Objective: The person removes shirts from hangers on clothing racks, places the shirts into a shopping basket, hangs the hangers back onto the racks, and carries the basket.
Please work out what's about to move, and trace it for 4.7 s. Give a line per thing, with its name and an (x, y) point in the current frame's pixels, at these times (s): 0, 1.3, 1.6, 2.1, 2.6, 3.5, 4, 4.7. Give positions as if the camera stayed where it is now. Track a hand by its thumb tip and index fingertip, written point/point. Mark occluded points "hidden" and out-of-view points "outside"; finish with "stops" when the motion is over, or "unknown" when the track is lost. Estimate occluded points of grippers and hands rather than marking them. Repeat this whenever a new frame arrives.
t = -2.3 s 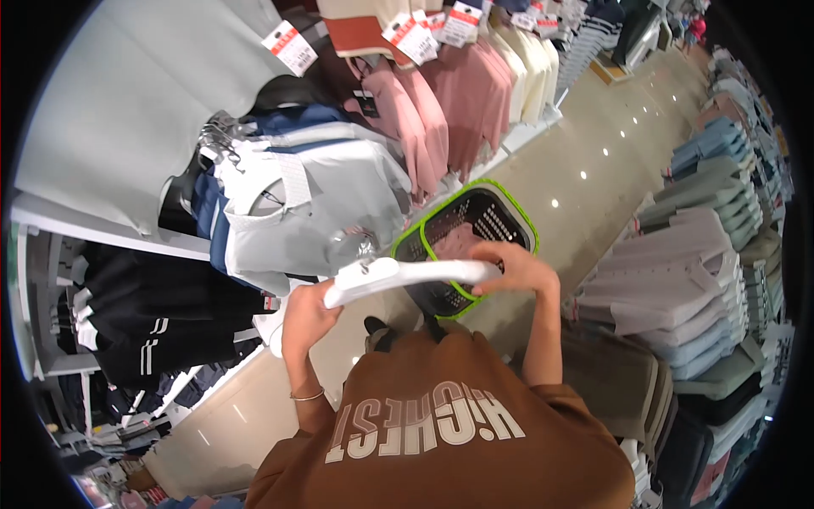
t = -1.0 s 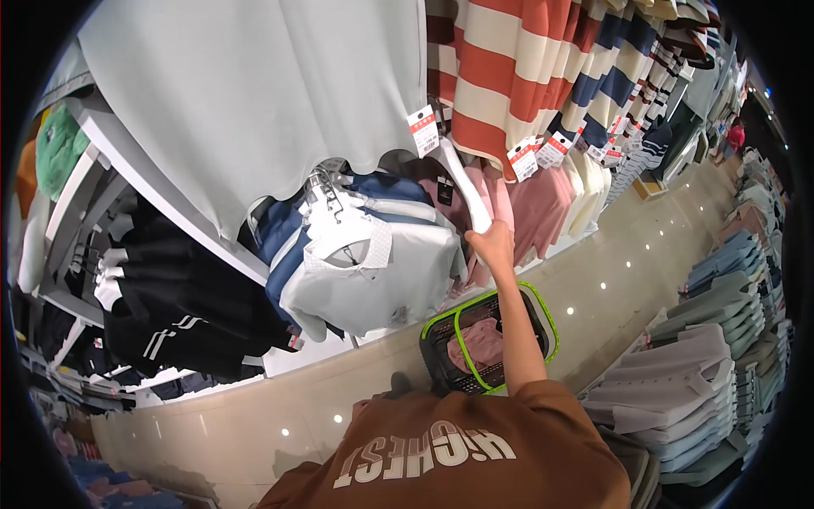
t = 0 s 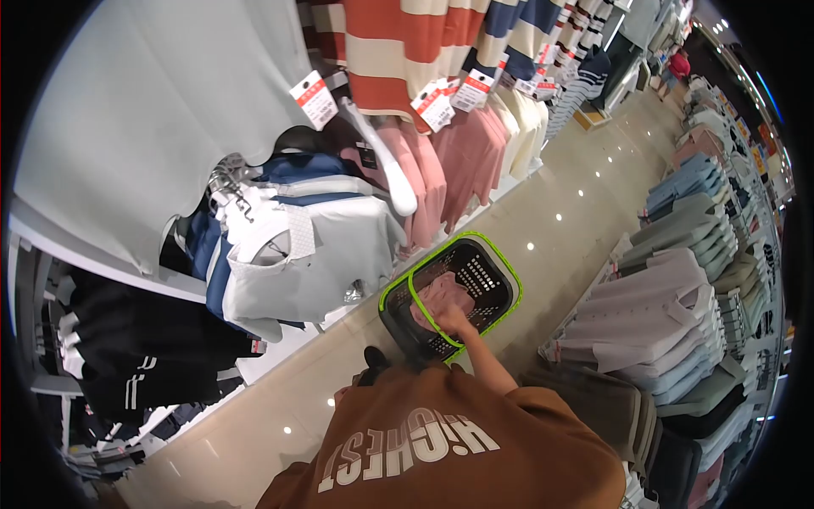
light grey polo shirt: (318, 261) (318, 261) (306, 274) (305, 281) (317, 282) (371, 326) (372, 329) (385, 300)
white plastic hanger: (258, 229) (258, 229) (259, 236) (256, 247) (267, 247) (397, 296) (418, 289) (449, 252)
right hand: (435, 320)/(437, 319) (365, 241)/(364, 219) (337, 228)/(332, 203) (351, 247)/(345, 228) (380, 258)/(376, 248) (482, 282)/(476, 274) (498, 288)/(493, 278) (516, 294)/(510, 282)

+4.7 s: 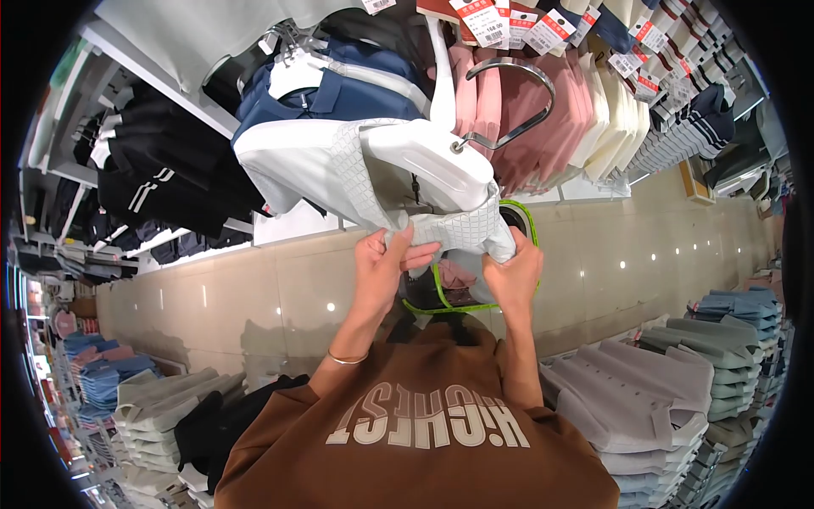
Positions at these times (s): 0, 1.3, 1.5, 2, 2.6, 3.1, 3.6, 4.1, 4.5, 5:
light grey polo shirt: (382, 204) (471, 227) (470, 241) (456, 248) (451, 253) (454, 241) (462, 234) (467, 237) (466, 244) (468, 245)
white plastic hanger: (430, 155) (476, 200) (479, 203) (462, 218) (462, 230) (468, 214) (492, 198) (495, 202) (498, 204) (490, 198)
left hand: (406, 227)/(417, 237) (458, 267)/(464, 267) (445, 257)/(456, 275) (455, 279)/(460, 273) (458, 287)/(464, 287) (448, 274)/(451, 264) (463, 274)/(460, 266) (454, 288)/(457, 282) (448, 293)/(459, 293) (448, 286)/(456, 287)
right hand: (492, 253)/(495, 237) (470, 264)/(472, 242) (473, 266)/(473, 245) (463, 280)/(460, 262) (455, 289)/(457, 258) (471, 280)/(472, 240) (481, 270)/(481, 240) (480, 282)/(485, 250) (480, 292)/(487, 255) (475, 286)/(486, 243)

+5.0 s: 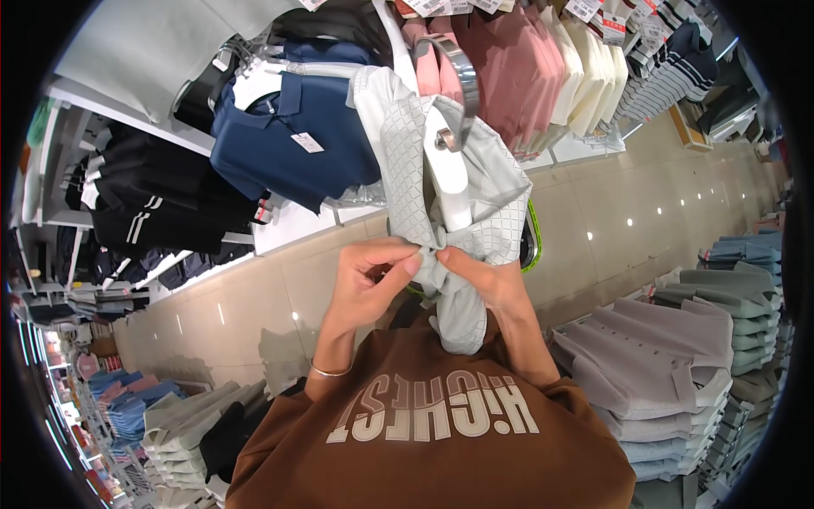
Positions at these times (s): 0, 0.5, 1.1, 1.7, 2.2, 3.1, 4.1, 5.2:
light grey polo shirt: (435, 216) (438, 217) (440, 230) (435, 222) (435, 215) (438, 222) (448, 222) (465, 253)
white plastic hanger: (445, 163) (465, 159) (440, 180) (419, 167) (408, 169) (420, 165) (418, 237) (529, 221)
left hand: (413, 261)/(422, 261) (417, 252)/(420, 250) (426, 272)/(424, 271) (414, 251)/(411, 245) (421, 247)/(417, 248) (428, 264)/(428, 255) (385, 199)/(318, 166) (356, 236)/(375, 218)
right hand: (442, 257)/(449, 211) (452, 257)/(457, 214) (446, 267)/(446, 225) (440, 254)/(435, 212) (438, 219)/(428, 196) (430, 236)/(427, 217) (463, 302)/(450, 232) (567, 254)/(569, 229)

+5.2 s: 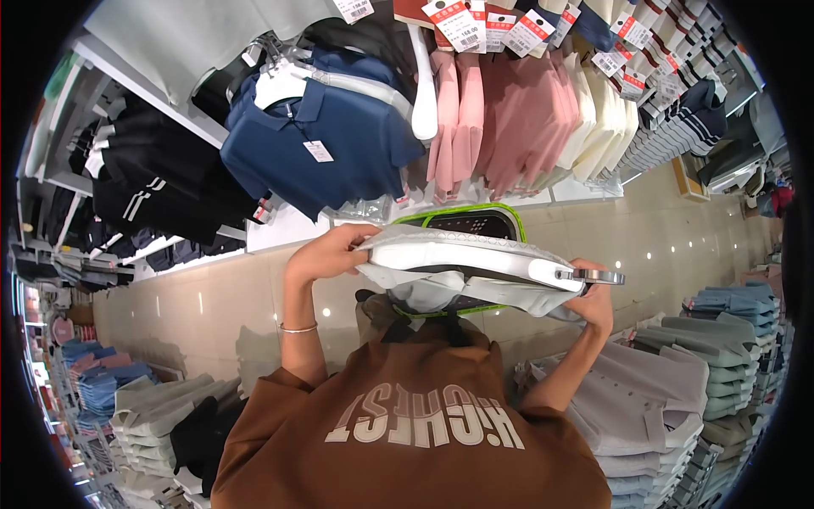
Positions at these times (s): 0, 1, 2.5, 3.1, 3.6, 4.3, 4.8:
light grey polo shirt: (464, 288) (439, 259) (465, 246) (465, 260) (433, 257) (394, 253) (478, 250)
white plastic hanger: (528, 265) (542, 236) (501, 220) (491, 222) (449, 216) (398, 234) (482, 213)
left hand: (362, 257)/(382, 242) (324, 187)/(337, 176) (459, 282)/(467, 289) (449, 280)/(463, 280) (416, 281)/(432, 282) (398, 302)/(407, 286) (488, 277)/(494, 273)
right hand: (558, 299)/(563, 276) (545, 271)/(544, 259) (480, 299)/(493, 254) (474, 289)/(475, 260) (447, 300)/(443, 260) (413, 299)/(406, 277) (489, 288)/(498, 250)

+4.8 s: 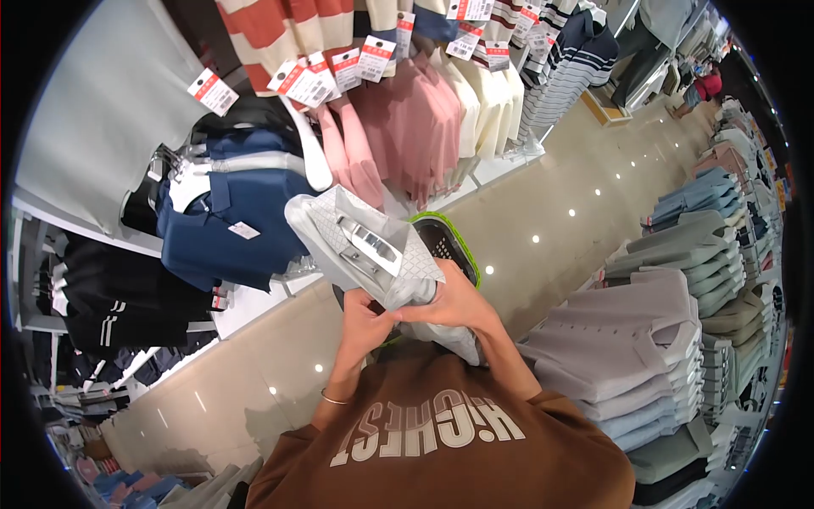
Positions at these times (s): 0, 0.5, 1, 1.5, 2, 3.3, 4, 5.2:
light grey polo shirt: (382, 280) (464, 209) (467, 211) (451, 217) (477, 207) (465, 210) stops
white plastic hanger: (373, 248) (451, 188) (462, 184) (438, 193) (431, 165) (419, 160) (432, 166) (436, 165)
left hand: (401, 298)/(406, 292) (463, 247)/(467, 256) (455, 238)/(455, 268) (440, 245)/(441, 277) (449, 241)/(447, 235) (435, 237)/(424, 254) (430, 238)/(420, 253) (442, 245)/(430, 259)
right hand: (399, 310)/(397, 274) (470, 243)/(462, 231) (482, 244)/(469, 204) (465, 253)/(449, 230) (461, 243)/(451, 205) (451, 233)/(451, 219) (455, 241)/(450, 217) (457, 240)/(455, 216)

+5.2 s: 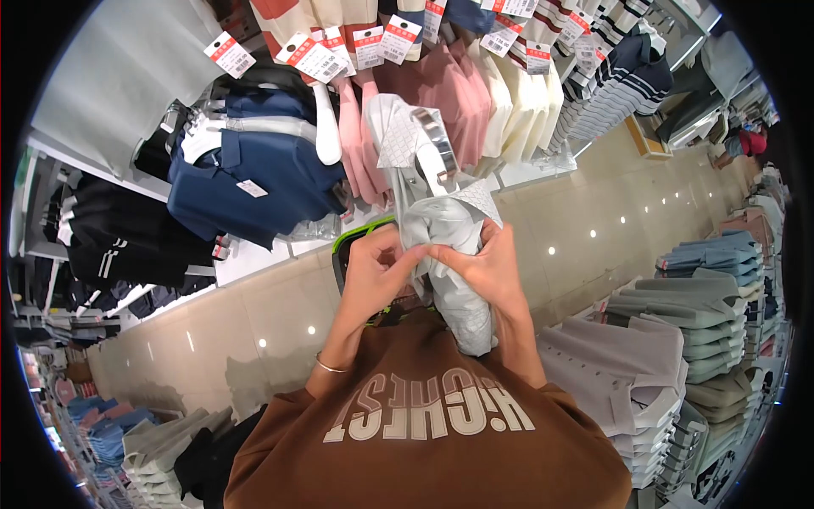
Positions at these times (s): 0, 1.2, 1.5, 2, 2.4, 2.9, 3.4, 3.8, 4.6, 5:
light grey polo shirt: (443, 229) (469, 275) (474, 261) (497, 275) (460, 265) (412, 266) stops
white plastic hanger: (432, 165) (540, 253) (540, 263) (485, 245) (433, 252) (287, 230) (391, 245) (482, 167) (544, 141) (581, 148)
left hand: (422, 251)/(408, 262) (367, 225)/(365, 245) (355, 213)/(377, 225) (301, 266)/(326, 231) (327, 296)/(328, 273) (234, 336)/(227, 318) (292, 306)/(293, 285) (317, 234)/(307, 215) (393, 317)/(395, 320) (401, 318)/(404, 317)
right hand: (436, 251)/(440, 224) (573, 264)/(573, 249) (588, 266)/(576, 245) (501, 261)/(511, 226) (464, 275)/(466, 228) (458, 224)/(436, 212) (462, 274)/(458, 230) (526, 244)/(531, 241) (558, 226)/(565, 225) (568, 222)/(576, 224)

